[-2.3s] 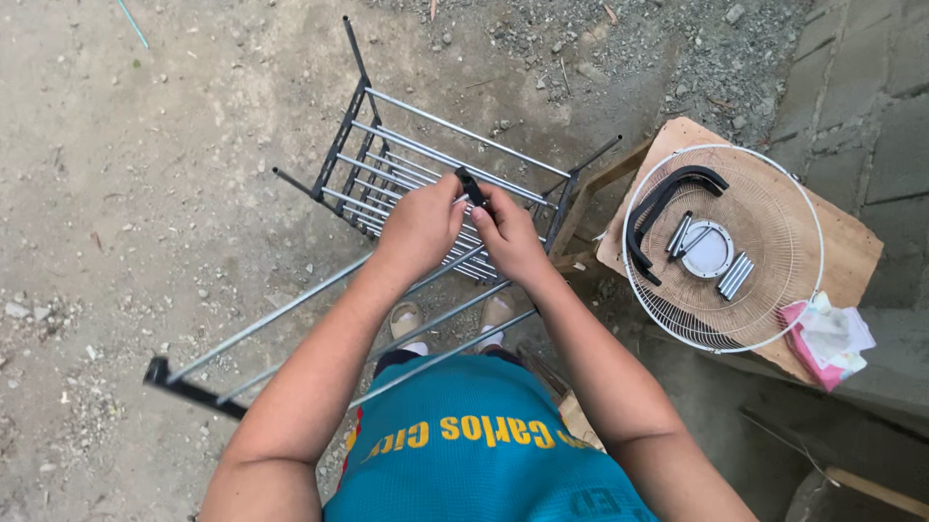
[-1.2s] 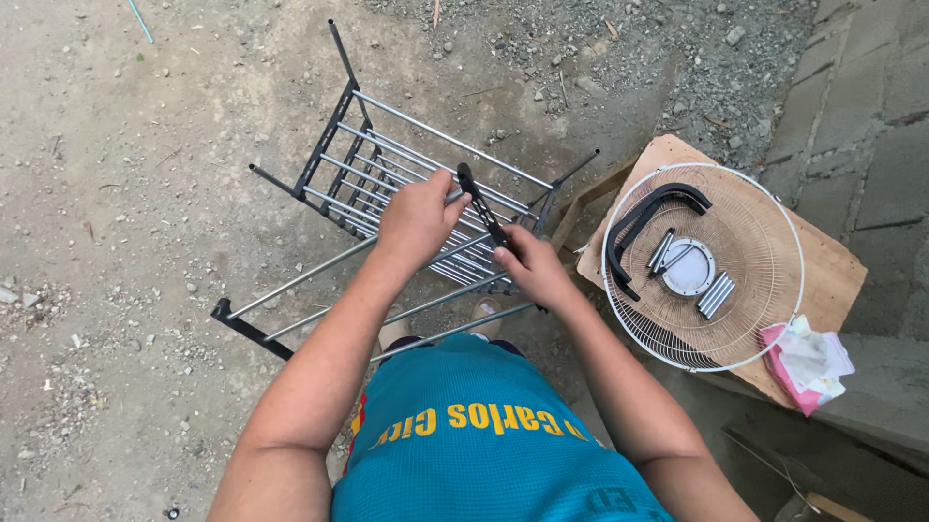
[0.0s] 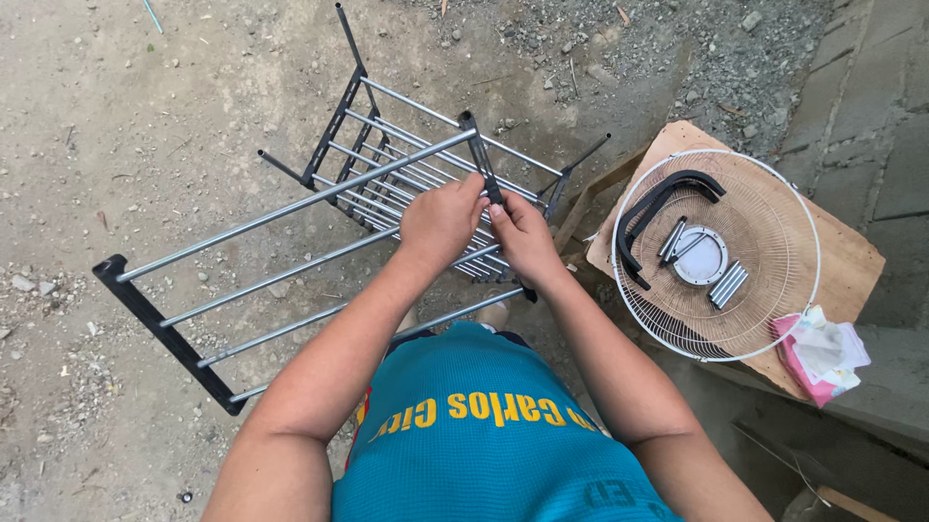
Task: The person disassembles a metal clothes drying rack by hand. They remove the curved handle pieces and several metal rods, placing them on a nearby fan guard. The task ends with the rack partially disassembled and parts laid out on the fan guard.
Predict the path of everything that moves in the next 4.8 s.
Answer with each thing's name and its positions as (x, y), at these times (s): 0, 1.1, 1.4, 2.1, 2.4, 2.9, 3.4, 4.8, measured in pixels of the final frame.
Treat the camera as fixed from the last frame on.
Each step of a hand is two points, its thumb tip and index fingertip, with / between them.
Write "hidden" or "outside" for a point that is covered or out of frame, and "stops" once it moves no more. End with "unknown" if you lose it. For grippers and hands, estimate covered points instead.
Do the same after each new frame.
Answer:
black plastic side bracket: (495, 199) (511, 172) (527, 159) (518, 156) (530, 149) (522, 140) (533, 110) (548, 105)
black plastic side bracket: (170, 336) (156, 287) (121, 235) (228, 242) (175, 228) (227, 208) (263, 213) (263, 204)
long silver metal rod: (296, 206) (298, 152) (297, 106) (344, 118) (327, 93) (362, 103) (404, 135) (426, 165)
long silver metal rod: (322, 261) (328, 214) (320, 178) (363, 176) (340, 156) (368, 147) (403, 165) (414, 177)
long silver metal rod: (348, 304) (347, 268) (337, 241) (382, 229) (354, 220) (374, 206) (398, 200) (398, 187)
long silver metal rod: (380, 342) (373, 315) (359, 290) (395, 277) (366, 277) (381, 259) (391, 244) (382, 225)
left hand: (486, 200)/(474, 193) (504, 235)/(494, 214) (512, 206)/(508, 200) (522, 196)/(511, 187) (526, 193)/(515, 187) (528, 198)/(517, 168) (531, 238)/(527, 209) (533, 224)/(530, 217)
right hand: (492, 207)/(481, 201) (508, 174)/(495, 170) (526, 178)/(529, 153) (532, 204)/(518, 198) (538, 201)/(523, 192) (528, 202)/(516, 190) (545, 186)/(531, 174) (553, 182)/(541, 177)

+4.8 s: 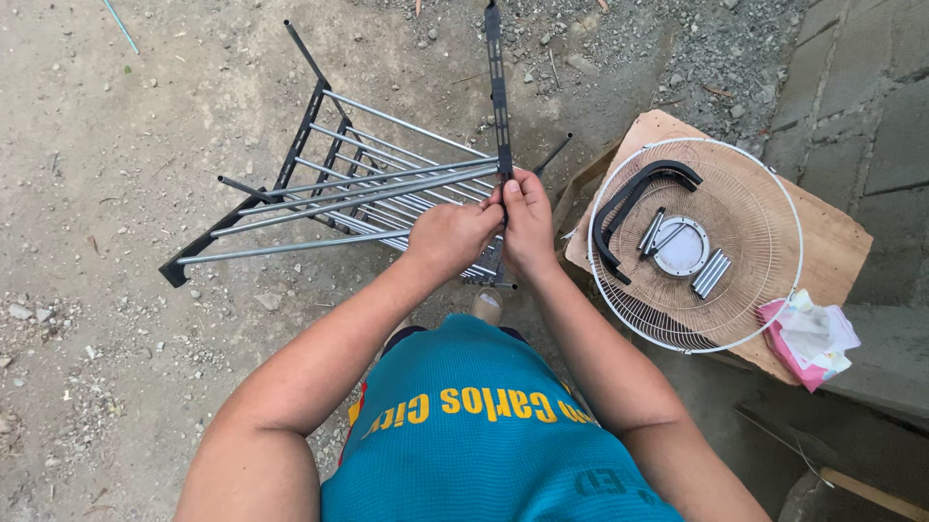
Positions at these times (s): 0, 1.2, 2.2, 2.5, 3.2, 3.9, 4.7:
black plastic side bracket: (499, 104) (523, 121) (707, 210) (741, 216) (718, 213) (728, 204) (728, 204)
black plastic side bracket: (215, 232) (219, 221) (269, 202) (326, 195) (361, 195) (204, 192) (261, 152)
long silver metal rod: (380, 177) (372, 179) (415, 179) (435, 171) (431, 174) hidden hidden
long silver metal rod: (369, 190) (360, 207) (389, 207) (414, 200) (425, 212) hidden hidden
long silver metal rod: (354, 202) (344, 234) (362, 232) (394, 233) (424, 245) hidden hidden
long silver metal rod: (341, 241) (347, 243) (363, 237) (392, 237) (397, 222) (300, 254) (247, 298)
left hand: (494, 226)/(490, 220) (499, 240)/(493, 220) (509, 234)/(511, 218) (511, 228)/(507, 215) (488, 232)/(491, 222) (399, 248)/(399, 240) (277, 297)/(281, 282)
right hand: (512, 182)/(500, 178) (527, 188)/(513, 183) (709, 267)/(718, 257) (750, 257)/(755, 253) (733, 253)/(745, 239) (513, 285)/(505, 257) (286, 216)/(292, 185)

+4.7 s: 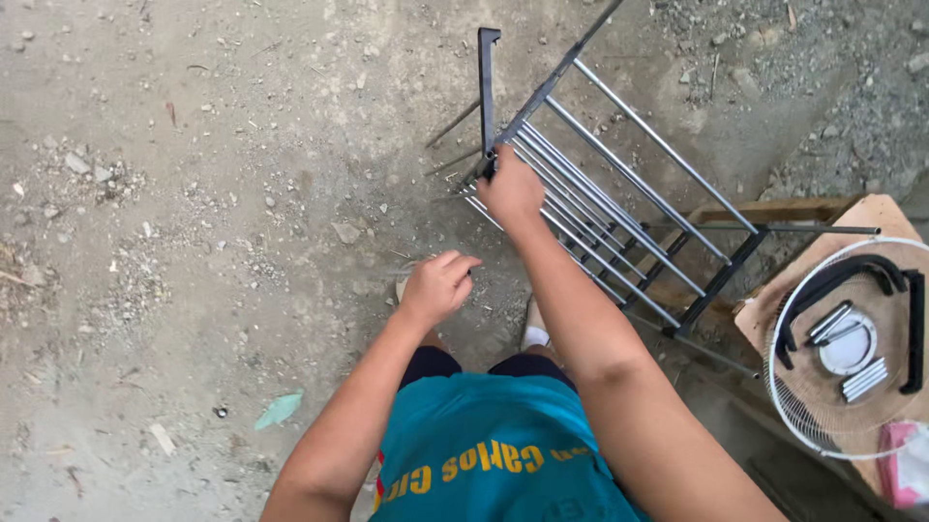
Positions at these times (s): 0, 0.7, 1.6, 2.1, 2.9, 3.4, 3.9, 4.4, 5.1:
black plastic side bracket: (486, 101) (580, 75) (768, 179) (854, 274) (461, 158) (575, 86) (636, 126) (689, 137) (716, 71)
long silver metal rod: hidden (481, 101) (684, 362) outside outside outside outside outside outside
long silver metal rod: hidden hidden (687, 297) (817, 395) (807, 89) outside outside outside outside
long silver metal rod: hidden hidden (582, 274) (729, 396) (770, 207) (881, 201) outside outside outside
long silver metal rod: (436, 265) (357, 220) (509, 356) (763, 452) (594, 315) (781, 304) outside outside outside
left hand: (466, 275)/(477, 261) (462, 195)/(474, 167) (622, 228)/(633, 194) (896, 369)/(839, 324) (438, 218)/(510, 195) (499, 113)/(604, 122) (643, 123)/(667, 112) (697, 145)/(710, 137) (679, 148)/(683, 161)
right hand: (483, 181)/(499, 149) (607, 190)/(614, 167) (893, 301)/(889, 260) outside (647, 359)/(674, 311) (754, 309)/(767, 283) (876, 365)/(888, 348) outside outside

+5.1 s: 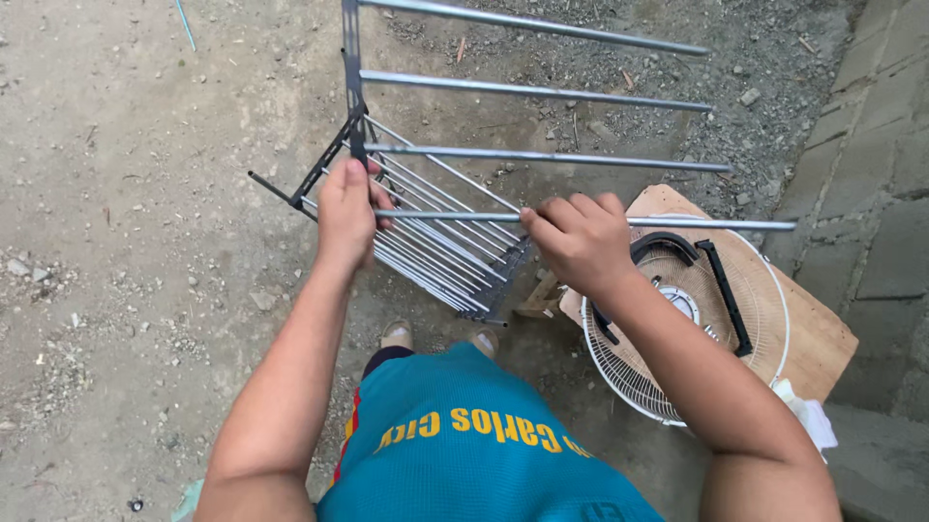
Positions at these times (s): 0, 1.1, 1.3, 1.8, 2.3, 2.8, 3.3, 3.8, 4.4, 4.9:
black plastic side bracket: (356, 109) (433, 115) (481, 139) (546, 157) (548, 165) (523, 168) (444, 168) (373, 197) (317, 196) (371, 176)
long silver metal rod: (534, 25) hidden hidden hidden (587, 99) (662, 131) (615, 116) (541, 105) (474, 78) (541, 101)
long silver metal rod: (536, 91) (589, 94) (604, 113) (687, 178) (680, 190) (658, 185) (611, 173) (562, 158) (498, 132) (550, 161)
long silver metal rod: (547, 157) (596, 167) (644, 189) (660, 236) (657, 245) (642, 239) (618, 235) (588, 217) (624, 232) (581, 280)
long silver metal rod: (584, 219) (640, 271) (696, 322) (646, 361) (659, 354) (650, 336) stops
left hand: (354, 160)/(378, 171) (422, 150)/(438, 162) (467, 172)/(483, 183) (528, 209)/(535, 221) (531, 215)/(538, 227) (513, 216)/(521, 216) (434, 215)/(451, 213) (367, 195)/(387, 208) (313, 186)/(336, 201) (364, 179)/(382, 195)
right hand: (533, 218)/(531, 222) (647, 301)/(644, 290) (695, 318)/(694, 313) (650, 349)/(648, 350) (664, 343)/(665, 344) (748, 316)/(763, 309) (514, 228)/(513, 209) (457, 237)/(440, 221) (495, 224)/(505, 224) (588, 210)/(582, 200)

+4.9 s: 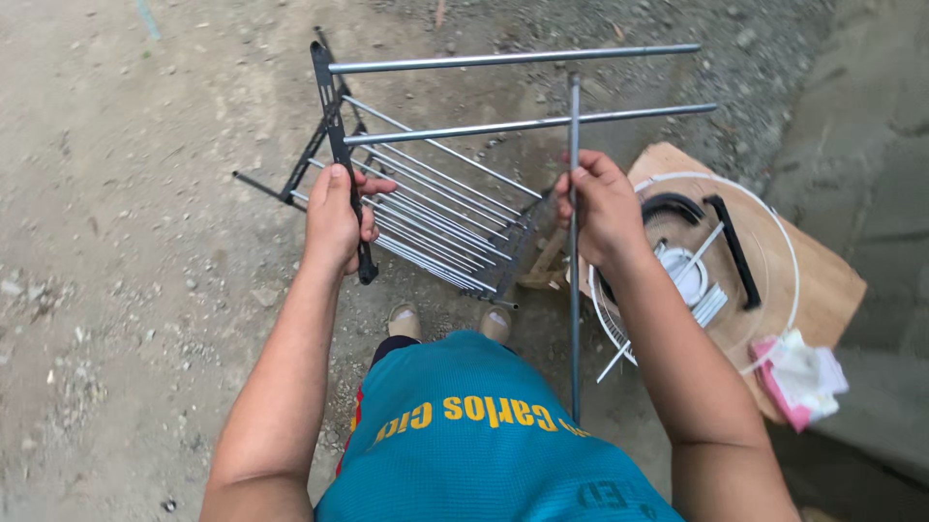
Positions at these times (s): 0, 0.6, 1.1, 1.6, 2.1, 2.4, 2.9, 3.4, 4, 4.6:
black plastic side bracket: (343, 162) (462, 167) (527, 162) (537, 173) (534, 179) (531, 187) (478, 204) (361, 282) (278, 276) (422, 242)
long silver metal rod: (514, 58) (616, 114) (647, 101) (651, 120) (645, 121) (642, 131) (644, 140) (514, 181) (434, 160) (590, 191)
long silver metal rod: (531, 123) (606, 171) (625, 156) (623, 173) (621, 174) (623, 181) (634, 198) (545, 226) (536, 244) (711, 312)
long silver metal rod: (575, 246) (680, 335) (662, 332) (658, 299) (641, 289) (646, 284) stops
left hand: (335, 166)/(358, 181) (455, 168)/(468, 186) (522, 172)/(530, 187) (534, 182)/(539, 197) (532, 187)/(538, 201) (529, 194)/(535, 208) (470, 209)/(485, 223) (345, 239)/(369, 244) (259, 237)/(287, 245) (416, 200)/(436, 216)
right hand: (577, 172)/(569, 161) (697, 310)/(695, 305) (672, 309)/(671, 308) (665, 282)/(665, 282) (651, 278)/(654, 278) (658, 273)/(665, 273) (613, 228)/(627, 198) (456, 250)/(434, 236) (460, 245)/(458, 235) (747, 273)/(741, 262)

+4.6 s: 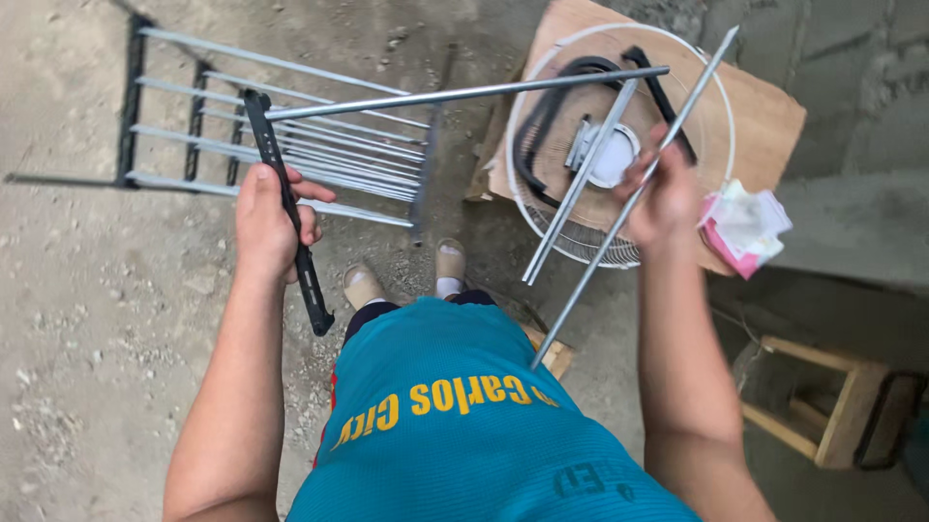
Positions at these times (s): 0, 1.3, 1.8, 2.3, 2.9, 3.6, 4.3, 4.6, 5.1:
black plastic side bracket: (287, 212) (401, 195) (397, 198) (365, 219) (302, 251) (288, 275) (346, 255) (410, 255) (467, 273)
long silver metal rod: (467, 93) (537, 83) (539, 82) (523, 99) (479, 115) (479, 204) (570, 232) (596, 227) (586, 234)
long silver metal rod: (634, 197) (589, 193) (584, 182) stops
left hand: (257, 164)/(293, 176) (378, 153)/(402, 164) (374, 153)/(399, 163) (340, 170)/(367, 180) (258, 193)/(283, 191) (276, 166)/(299, 164) (307, 134)/(343, 142) (403, 152)/(410, 150) (492, 201)/(494, 183)
right hand: (667, 140)/(659, 129) (591, 180)/(591, 178) (590, 177)/(598, 161) (632, 119)/(655, 90) (338, 166)/(305, 152) (337, 197)/(337, 212) (539, 117)/(524, 109) (629, 156)/(619, 154) (594, 204)/(588, 209)

